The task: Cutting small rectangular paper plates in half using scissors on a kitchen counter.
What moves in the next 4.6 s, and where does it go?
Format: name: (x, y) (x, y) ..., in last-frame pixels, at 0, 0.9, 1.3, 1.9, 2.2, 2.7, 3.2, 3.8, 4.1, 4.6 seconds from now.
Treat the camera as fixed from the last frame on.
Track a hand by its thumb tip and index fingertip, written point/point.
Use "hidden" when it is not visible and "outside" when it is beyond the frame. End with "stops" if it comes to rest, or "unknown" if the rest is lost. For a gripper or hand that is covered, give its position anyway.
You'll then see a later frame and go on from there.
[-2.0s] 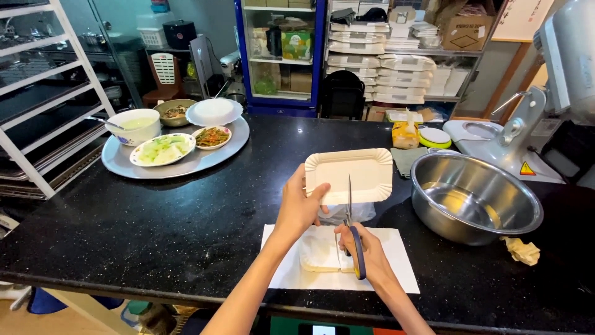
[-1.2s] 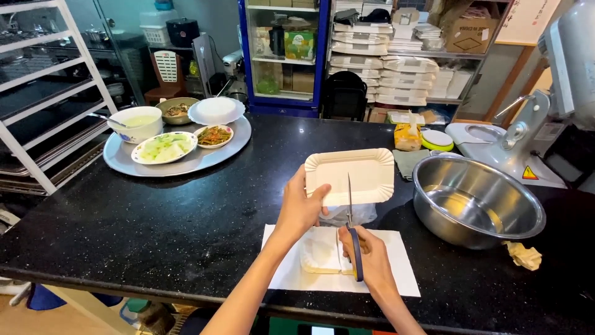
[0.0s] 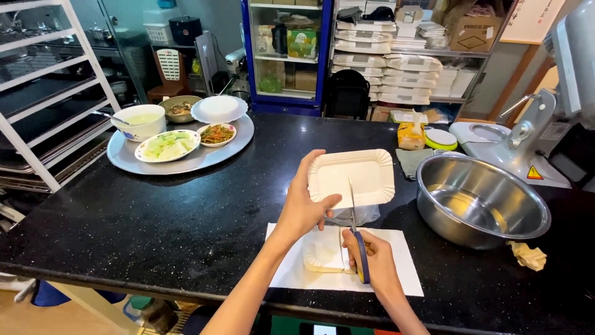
blue and yellow scissors: (356, 234) (359, 236) (358, 237) (357, 244) (359, 247) (359, 252) (362, 254) (360, 260) stops
rectangular paper plate: (349, 179) (354, 190) (354, 196) (353, 204) (353, 206) (354, 211) (357, 215) (356, 219) (353, 218) (351, 217)
left hand: (339, 199)/(326, 154) (344, 209)/(335, 163) (344, 214)/(336, 167) (342, 223)/(333, 176) (344, 225)/(333, 177) (342, 230)/(333, 180) (345, 234)/(335, 184) (342, 235)/(334, 188) (340, 234)/(331, 186) (340, 234)/(329, 185)
right hand: (344, 229)/(346, 252) (345, 230)/(349, 253) (344, 231)/(343, 250) (341, 237)/(341, 258) (343, 240)/(350, 265) (344, 246)/(345, 265) (346, 248)/(353, 273) (345, 252)/(344, 277) stops

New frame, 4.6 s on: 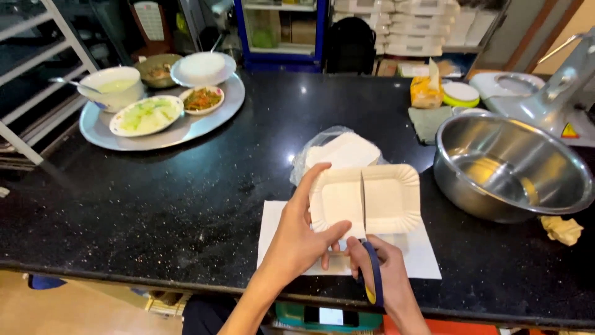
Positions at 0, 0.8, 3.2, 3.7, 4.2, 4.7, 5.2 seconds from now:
blue and yellow scissors: (366, 244) (373, 239) (422, 225) (428, 226) (426, 223) (416, 212) (414, 212)
rectangular paper plate: (360, 200) (362, 201) (345, 236) stops
left hand: (347, 225)/(333, 164) (352, 227)/(338, 164) outside unknown
right hand: (349, 235)/(352, 265) (354, 230)/(356, 259) (406, 220)/(405, 247) (410, 220)/(408, 247) (410, 218)/(408, 238) (400, 217)/(400, 225) (398, 218)/(398, 225)

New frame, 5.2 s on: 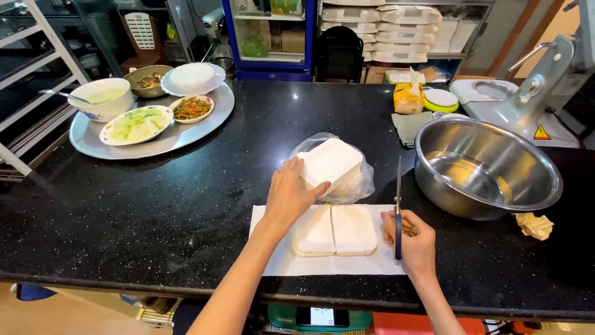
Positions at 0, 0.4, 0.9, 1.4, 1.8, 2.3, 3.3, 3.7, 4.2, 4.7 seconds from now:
blue and yellow scissors: (398, 211) (397, 211) (397, 210) (408, 218) (425, 203) (416, 227) (335, 223) (339, 219) stops
rectangular paper plate: (331, 162) (331, 161) (330, 160) (313, 148) (343, 198) (331, 202) (333, 154) (337, 161) stops
left hand: (327, 184)/(303, 167) (331, 185)/(306, 157) (327, 175)/(301, 156) (300, 174)/(290, 164) (331, 240)/(294, 186) (310, 229)/(292, 191) (304, 162)/(311, 155) (308, 169)/(312, 164) stops
right hand: (383, 217)/(384, 223) (383, 216)/(383, 225) (382, 216)/(383, 224) (397, 216)/(395, 223) (397, 198)/(393, 206) (380, 218)/(385, 219) (321, 227)/(316, 231) (325, 223)/(319, 226) (325, 224)/(322, 233) (325, 220)/(327, 239)

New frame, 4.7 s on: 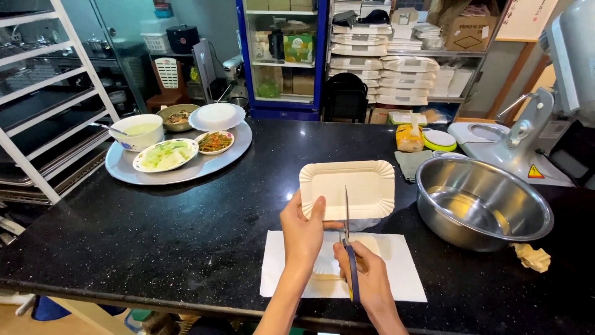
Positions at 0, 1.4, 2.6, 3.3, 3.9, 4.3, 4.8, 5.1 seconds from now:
blue and yellow scissors: (348, 245) (354, 248) (355, 247) (358, 250) (355, 256) (374, 282) (406, 250) (402, 274)
rectangular paper plate: (347, 190) (350, 198) (349, 209) (352, 215) (346, 223) (311, 237) (326, 252) (329, 254)
left hand: (321, 197)/(326, 191) (341, 217)/(311, 166) (341, 231)/(313, 175) (342, 239)/(311, 185) (341, 245)/(310, 192) (322, 249)/(292, 210) (336, 264)/(304, 228) (339, 276)/(307, 229)
right hand: (334, 243)/(336, 261) (340, 244)/(341, 267) (339, 243)/(346, 267) (342, 246)/(348, 269) (340, 251)/(347, 278) (359, 277)/(361, 297) (394, 249)/(397, 265) (391, 269)/(393, 279)

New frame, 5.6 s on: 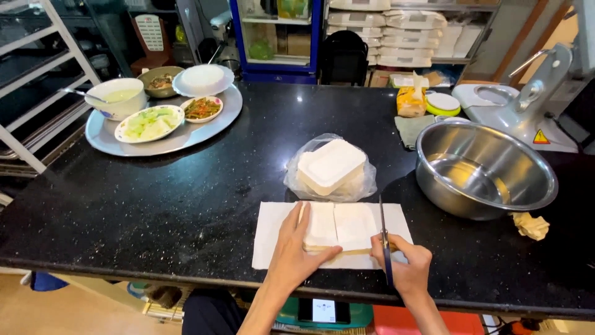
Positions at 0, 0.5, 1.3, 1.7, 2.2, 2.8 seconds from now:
blue and yellow scissors: (385, 241) (386, 234) (400, 225) (395, 226) stops
right hand: (373, 241)/(377, 241) (377, 235)/(381, 237) (387, 226)/(386, 249) (383, 226)/(384, 248) stops

